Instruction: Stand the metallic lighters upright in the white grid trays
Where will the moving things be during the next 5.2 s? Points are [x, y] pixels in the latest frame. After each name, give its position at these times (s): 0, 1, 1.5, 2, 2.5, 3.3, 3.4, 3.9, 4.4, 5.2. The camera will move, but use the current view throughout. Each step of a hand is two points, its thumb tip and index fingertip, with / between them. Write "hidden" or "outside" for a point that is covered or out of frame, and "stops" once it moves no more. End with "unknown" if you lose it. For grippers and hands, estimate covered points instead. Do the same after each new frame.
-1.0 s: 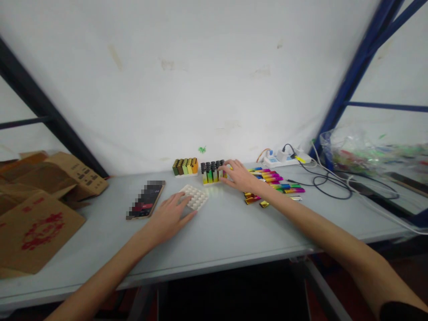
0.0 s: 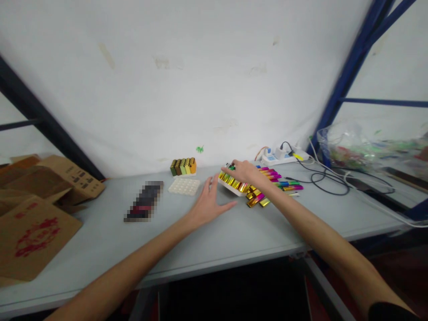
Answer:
batch of metallic lighters: [233, 179] [246, 186] [246, 183] [246, 182] [247, 185] [246, 184] [246, 185] [248, 187] [249, 184] [249, 187]
left hand: [235, 202]/[220, 174] [248, 196]/[237, 167] stops
right hand: [219, 167]/[233, 167] [238, 177]/[231, 173] [245, 176]/[240, 174] [253, 170]/[249, 174] [240, 181]/[232, 172] [243, 178]/[237, 173] [240, 179]/[233, 170] [242, 181]/[233, 172] [248, 178]/[241, 170] [239, 182]/[229, 173]

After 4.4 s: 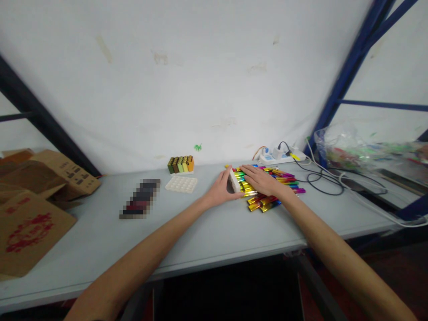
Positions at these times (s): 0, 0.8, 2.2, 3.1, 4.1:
white grid tray: [233, 181] [234, 181] [232, 181] [229, 182] [211, 181]
left hand: [243, 195]/[232, 165] [244, 195]/[233, 164] [243, 195]/[232, 165] [240, 196]/[231, 166] [221, 188]/[211, 173]
right hand: [245, 177]/[239, 169] [236, 181]/[227, 172] [244, 176]/[238, 168] [233, 188]/[226, 179] [231, 189]/[227, 181]

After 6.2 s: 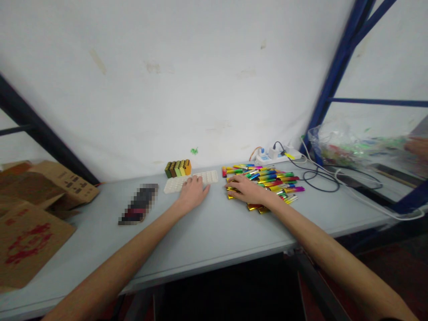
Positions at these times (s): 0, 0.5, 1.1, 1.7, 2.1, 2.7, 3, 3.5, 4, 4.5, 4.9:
white grid tray: [175, 185] [178, 183] [217, 198] [206, 190] [207, 185] [209, 187] [210, 186] [211, 190] [212, 200] [215, 198] [219, 196]
gold metallic lighter: hidden hidden hidden hidden hidden hidden hidden hidden [239, 176] [233, 180] [220, 174]
left hand: [208, 185]/[201, 182] [203, 188]/[196, 174] [216, 208]/[223, 201] [208, 197]/[203, 190] [211, 191]/[208, 185] [212, 193]/[211, 183] [212, 193]/[211, 183] [213, 196]/[213, 184] [214, 209]/[217, 194] [211, 210]/[208, 187] [212, 210]/[209, 189]
right hand: [227, 193]/[224, 189] [228, 194]/[225, 190] [238, 179]/[236, 178] [237, 181]/[234, 180] [238, 183]/[236, 180] [248, 183]/[249, 174] [245, 179]/[245, 174] [235, 193]/[236, 191] [233, 178]/[232, 178] [227, 177]/[234, 185] [212, 167]/[223, 178]

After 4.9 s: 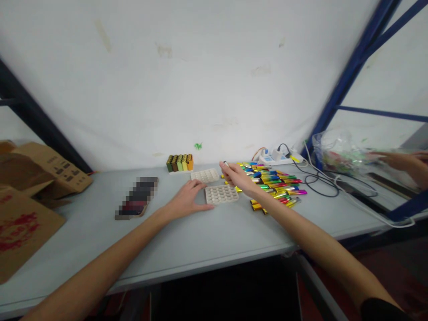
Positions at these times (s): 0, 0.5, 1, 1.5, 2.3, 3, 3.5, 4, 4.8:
gold metallic lighter: [226, 171] [226, 173] [212, 184] [207, 188] [207, 184] stops
left hand: [213, 207]/[210, 186] [213, 206]/[209, 191] [215, 213]/[210, 195] [215, 213]/[210, 196] [210, 209]/[202, 197] stops
right hand: [219, 163]/[228, 176] [221, 169]/[229, 181] [212, 178]/[221, 186] [205, 189]/[211, 191] [240, 187]/[238, 187] [233, 168]/[231, 166] [226, 170]/[228, 178] [226, 171]/[234, 181] [221, 174]/[232, 184]

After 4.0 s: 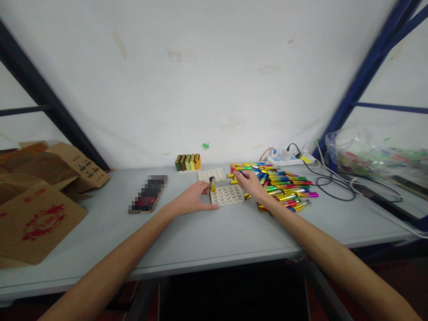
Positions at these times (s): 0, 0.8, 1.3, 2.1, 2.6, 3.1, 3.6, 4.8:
blue and gold metallic lighter: [241, 175] [238, 176] [235, 175] [217, 185] [214, 187] stops
red and gold metallic lighter: hidden hidden hidden hidden hidden [245, 170] [242, 167] [237, 173]
right hand: [232, 171]/[241, 181] [227, 174]/[238, 184] [227, 174]/[232, 179] [216, 187]/[219, 188] [218, 186]/[221, 185] [244, 175]/[244, 174] [236, 166]/[240, 172] [229, 171]/[234, 177]

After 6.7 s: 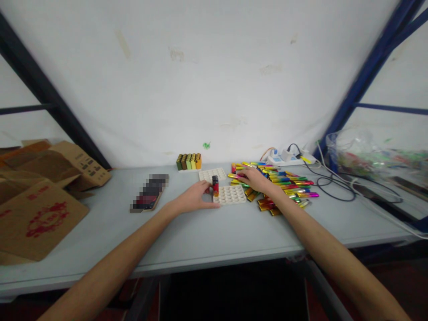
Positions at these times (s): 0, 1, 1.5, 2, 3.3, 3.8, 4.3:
magenta and gold metallic lighter: [239, 176] [235, 177] [238, 176] [232, 177] [216, 192] stops
orange and gold metallic lighter: hidden hidden [236, 166] [236, 166] [236, 166] [237, 170] [241, 174]
right hand: [236, 177]/[236, 178] [231, 171]/[229, 173] [231, 175]/[238, 183] [226, 177]/[228, 181] [238, 172]/[234, 167] [241, 177]/[231, 178] [243, 176]/[237, 179]

